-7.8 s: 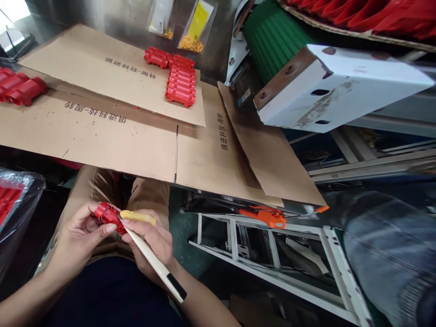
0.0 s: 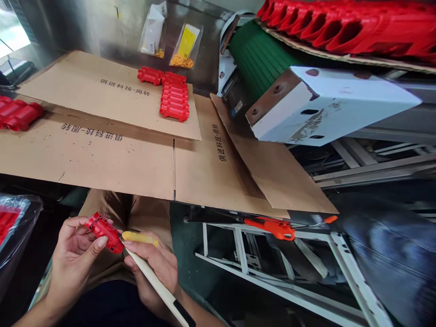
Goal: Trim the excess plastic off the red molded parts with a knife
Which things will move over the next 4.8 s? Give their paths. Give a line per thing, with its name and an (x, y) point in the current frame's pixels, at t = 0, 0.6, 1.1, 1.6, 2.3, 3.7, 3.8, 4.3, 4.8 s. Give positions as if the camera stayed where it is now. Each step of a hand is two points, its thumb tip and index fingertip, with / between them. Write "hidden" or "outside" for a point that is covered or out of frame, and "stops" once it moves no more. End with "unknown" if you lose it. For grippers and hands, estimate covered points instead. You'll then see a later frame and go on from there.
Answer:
cream-handled utility knife: (155, 282) (153, 289) (158, 289) (164, 253) (160, 282) (153, 274) (151, 286) (148, 292) (163, 285)
red molded plastic tube part: (105, 233) (100, 234) (103, 232) (106, 238) (99, 235) (113, 247) (110, 246) stops
left hand: (105, 234)/(91, 222) (100, 234)/(87, 224) (103, 233)/(89, 221) (104, 240)/(93, 221) (98, 236)/(84, 220) (109, 244)/(99, 238) (111, 247)/(100, 241) (111, 250)/(102, 245) (107, 249)/(98, 240)
right hand: (129, 258)/(123, 245) (128, 266)/(123, 251) (127, 263)/(122, 252) (132, 245)/(131, 240) (125, 265)/(123, 254) (128, 247)/(123, 236) (120, 259)/(115, 246) (118, 265)/(112, 249) (131, 258)/(123, 251)

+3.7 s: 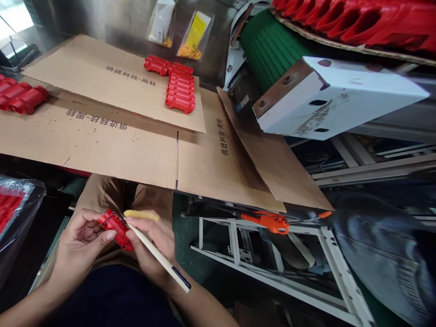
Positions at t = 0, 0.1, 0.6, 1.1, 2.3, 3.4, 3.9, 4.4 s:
cream-handled utility knife: (156, 254) (155, 264) (152, 268) (166, 265) (171, 250) (168, 242) (161, 238) (152, 235)
red molded plastic tube part: (117, 230) (115, 229) (113, 230) (112, 229) (117, 243) (115, 238) (107, 236) (97, 235)
left hand: (114, 227)/(104, 222) (116, 230)/(105, 224) (116, 233)/(107, 227) (112, 232)/(104, 223) (114, 239)/(112, 227) (111, 234)/(107, 223) unknown
right hand: (133, 230)/(129, 219) (126, 240)/(121, 227) (124, 244)/(118, 229) (135, 240)/(128, 233) (135, 235)/(130, 232) (134, 226)/(125, 220) unknown

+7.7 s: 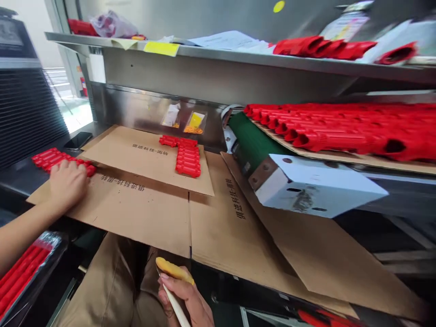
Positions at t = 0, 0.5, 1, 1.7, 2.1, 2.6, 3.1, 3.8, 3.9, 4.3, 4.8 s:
cream-handled utility knife: (174, 304) hidden hidden outside outside outside outside outside outside outside outside
red molded plastic tube part: (168, 143) (175, 142) (150, 221) (126, 285) (113, 284) (114, 291) (114, 292) (116, 289) (117, 293) (115, 297) (115, 298)
left hand: (91, 176)/(87, 180) (178, 145)/(175, 140) (160, 215)/(163, 214) (114, 290)/(111, 276) (114, 279)/(114, 254) (114, 280)/(117, 264) (114, 279)/(117, 264) (116, 283)/(113, 268) (116, 289)/(110, 275) (120, 303)/(113, 294) (119, 305)/(111, 295)

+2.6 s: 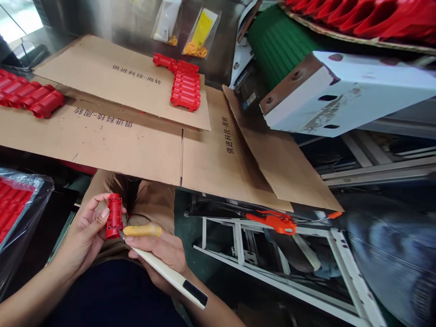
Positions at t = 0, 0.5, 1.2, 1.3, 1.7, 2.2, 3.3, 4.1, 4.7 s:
cream-handled utility knife: (166, 272) (169, 267) (186, 249) (170, 261) (158, 266) (158, 272) (169, 281) (168, 224) (168, 272)
red molded plastic tube part: (114, 216) (114, 216) (115, 214) (117, 217) (115, 219) (115, 220) (112, 218) (113, 228) (103, 222)
left hand: (111, 208)/(113, 196) (111, 207)/(113, 196) (113, 210)/(109, 199) (115, 214)/(107, 204) (120, 223)/(112, 218) (119, 224)/(111, 219) (109, 217)/(102, 209) (102, 230)/(122, 212) (114, 222)/(110, 213)
right hand: (130, 253)/(124, 242) (131, 250)/(125, 243) (154, 222)/(151, 215) (142, 232)/(139, 222) (130, 235)/(124, 226) (132, 236)/(126, 229) (138, 245)/(132, 236) (131, 221)/(133, 228) (131, 243)/(123, 235)

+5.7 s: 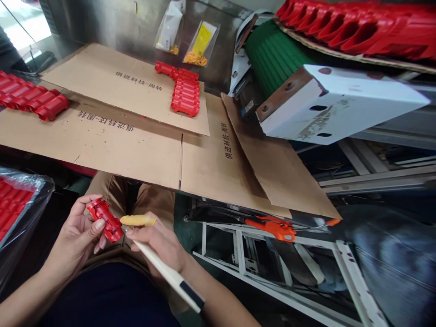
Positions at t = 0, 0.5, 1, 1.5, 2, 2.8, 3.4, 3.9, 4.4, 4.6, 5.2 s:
cream-handled utility knife: (167, 273) (160, 233) (158, 270) (159, 268) (163, 274) (175, 251) (176, 250) (174, 263) (145, 284) (172, 257) (190, 249)
red molded plastic tube part: (106, 220) (108, 222) (115, 232) (116, 233) (114, 229) (119, 242) (117, 239) (117, 238) (112, 228) (114, 235) (109, 237)
left hand: (108, 215)/(101, 198) (113, 224)/(101, 203) (117, 230)/(112, 214) (119, 232)/(113, 215) (116, 232)/(111, 216) (118, 231)/(119, 216) (116, 229)/(115, 215) (116, 231)/(116, 213) (118, 232)/(112, 212) (112, 226)/(111, 209) (110, 216)/(120, 204)
right hand: (132, 244)/(123, 238) (151, 244)/(141, 243) (130, 243)/(122, 232) (131, 245)/(124, 232) (133, 242)/(127, 234) (138, 234)/(133, 231) (139, 234)/(133, 232) (134, 243)/(130, 234) (125, 246)/(119, 234) (136, 244)/(133, 231) (153, 221)/(146, 222)

